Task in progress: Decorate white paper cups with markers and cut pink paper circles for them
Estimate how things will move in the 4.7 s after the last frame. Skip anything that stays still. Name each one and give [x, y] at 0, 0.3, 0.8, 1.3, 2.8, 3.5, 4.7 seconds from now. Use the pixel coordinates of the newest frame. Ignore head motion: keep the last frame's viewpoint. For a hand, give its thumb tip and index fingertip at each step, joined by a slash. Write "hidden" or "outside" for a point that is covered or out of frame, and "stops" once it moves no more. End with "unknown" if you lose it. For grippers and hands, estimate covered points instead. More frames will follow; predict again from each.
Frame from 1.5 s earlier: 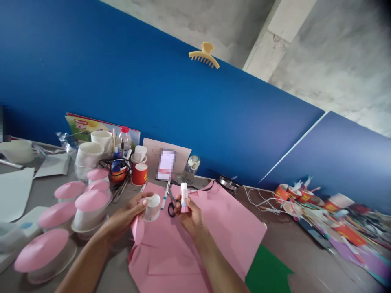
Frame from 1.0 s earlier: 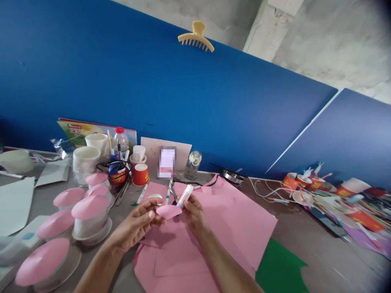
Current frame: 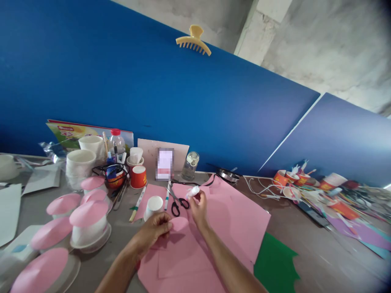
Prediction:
white paper cup: [154, 207] [154, 207] [154, 207] [154, 207] [153, 210] [154, 213] [155, 216]
pink paper cone lid: [178, 224] [174, 225] [174, 225] [175, 220] [163, 196] [156, 202] [156, 205]
pink and white glue stick: [193, 192] [196, 180] [185, 173] [181, 174] stops
left hand: [176, 222]/[170, 227] [174, 221]/[167, 226] [175, 220]/[167, 226] [170, 215]/[166, 223] [145, 206]/[148, 201] [150, 219]/[150, 216] [154, 218]/[153, 212]
right hand: [190, 196]/[193, 191] [194, 181]/[197, 180] [185, 175]/[185, 173] [185, 178]/[184, 178] [159, 202]/[163, 186] [152, 210]/[154, 192] [152, 210]/[158, 186]

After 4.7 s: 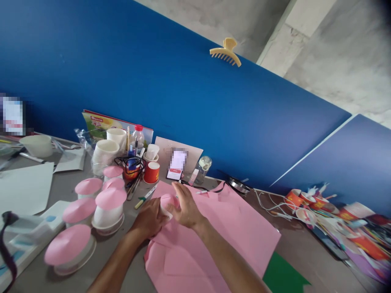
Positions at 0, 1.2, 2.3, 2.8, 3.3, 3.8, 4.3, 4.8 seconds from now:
left hand: [163, 214]/[163, 208] [164, 215]/[165, 203] [163, 215]/[164, 207] [163, 215]/[164, 207] [165, 215]/[164, 206] [164, 213]/[164, 200] [167, 209]/[164, 199] [168, 207]/[162, 199]
right hand: [165, 205]/[171, 184] [163, 195]/[165, 181] [161, 199]/[161, 189] [163, 195]/[157, 196] [163, 195]/[158, 195] [194, 190]/[183, 186] [188, 201]/[186, 196] [182, 209]/[178, 202]

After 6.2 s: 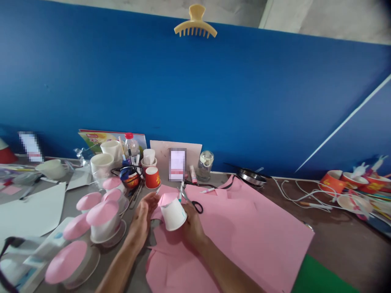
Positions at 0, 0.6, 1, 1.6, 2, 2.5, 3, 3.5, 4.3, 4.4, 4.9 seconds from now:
white paper cup: [165, 218] [163, 226] [163, 227] [162, 225] [162, 225] [162, 225] [169, 211] [172, 207] [175, 210] [175, 210] [166, 204]
pink paper cone lid: [159, 203] [155, 209] [154, 212] [152, 211] [153, 211] [153, 210] [163, 197] [166, 193] [168, 195] [167, 195] [156, 194]
left hand: [146, 201]/[155, 194] [143, 200]/[157, 197] [152, 204]/[158, 204] [153, 202]/[157, 203] [153, 202]/[160, 202] [152, 201]/[160, 198] [148, 197]/[159, 193] [156, 201]/[163, 194] [170, 213]/[174, 200] [170, 216]/[175, 202] [167, 208]/[160, 194]

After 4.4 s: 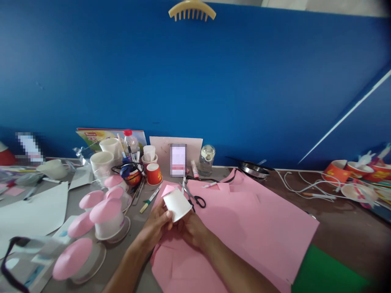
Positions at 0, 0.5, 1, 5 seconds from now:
white paper cup: [177, 205] [168, 199] [170, 212] [168, 211]
pink paper cone lid: [169, 190] [158, 190] [168, 200] [158, 206]
left hand: [173, 211]/[177, 197] [170, 203]/[162, 190] [176, 208]/[167, 196] [159, 197]/[166, 192]
right hand: [172, 208]/[170, 213] [178, 204]/[173, 203] [180, 202]/[178, 202] [173, 226]/[168, 230]

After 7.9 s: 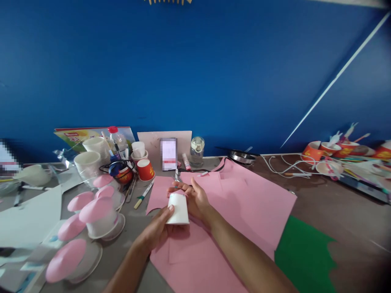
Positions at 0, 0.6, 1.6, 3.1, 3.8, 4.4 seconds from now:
white paper cup: [178, 209] [180, 210] [179, 214] [177, 215] [166, 207] [178, 222]
pink paper cone lid: [179, 193] [181, 194] [180, 197] [176, 198] [161, 194] [178, 202]
left hand: [175, 205]/[183, 206] [176, 204]/[186, 212] [176, 205]/[184, 214] [176, 203]/[180, 209] [171, 200]/[163, 192] [182, 213]/[181, 210]
right hand: [191, 176]/[175, 184] [181, 184]/[173, 191] [179, 189]/[172, 195] [186, 181]/[175, 188] [173, 202]/[172, 189] [186, 188]/[170, 197]

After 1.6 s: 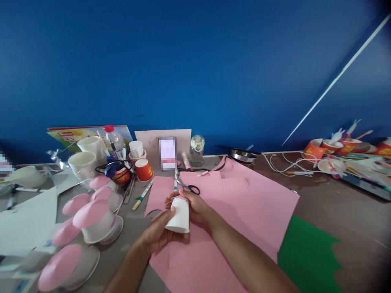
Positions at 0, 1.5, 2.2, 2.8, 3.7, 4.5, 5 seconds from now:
white paper cup: [179, 216] [176, 217] [165, 208] [178, 224] [177, 224] [177, 220] [168, 210]
pink paper cone lid: [180, 198] [175, 200] [160, 195] [177, 204] [176, 207] [174, 203] [162, 197]
left hand: [175, 207]/[184, 215] [176, 205]/[180, 210] [170, 201]/[162, 193] [182, 215]/[180, 211] [182, 215]/[180, 214] [180, 212]/[180, 208] [172, 204]/[168, 195]
right hand: [178, 189]/[171, 196] [186, 181]/[174, 189] [172, 203]/[171, 189] [185, 189]/[168, 198] [172, 202]/[164, 204] [186, 187]/[171, 189] [176, 200]/[172, 186]

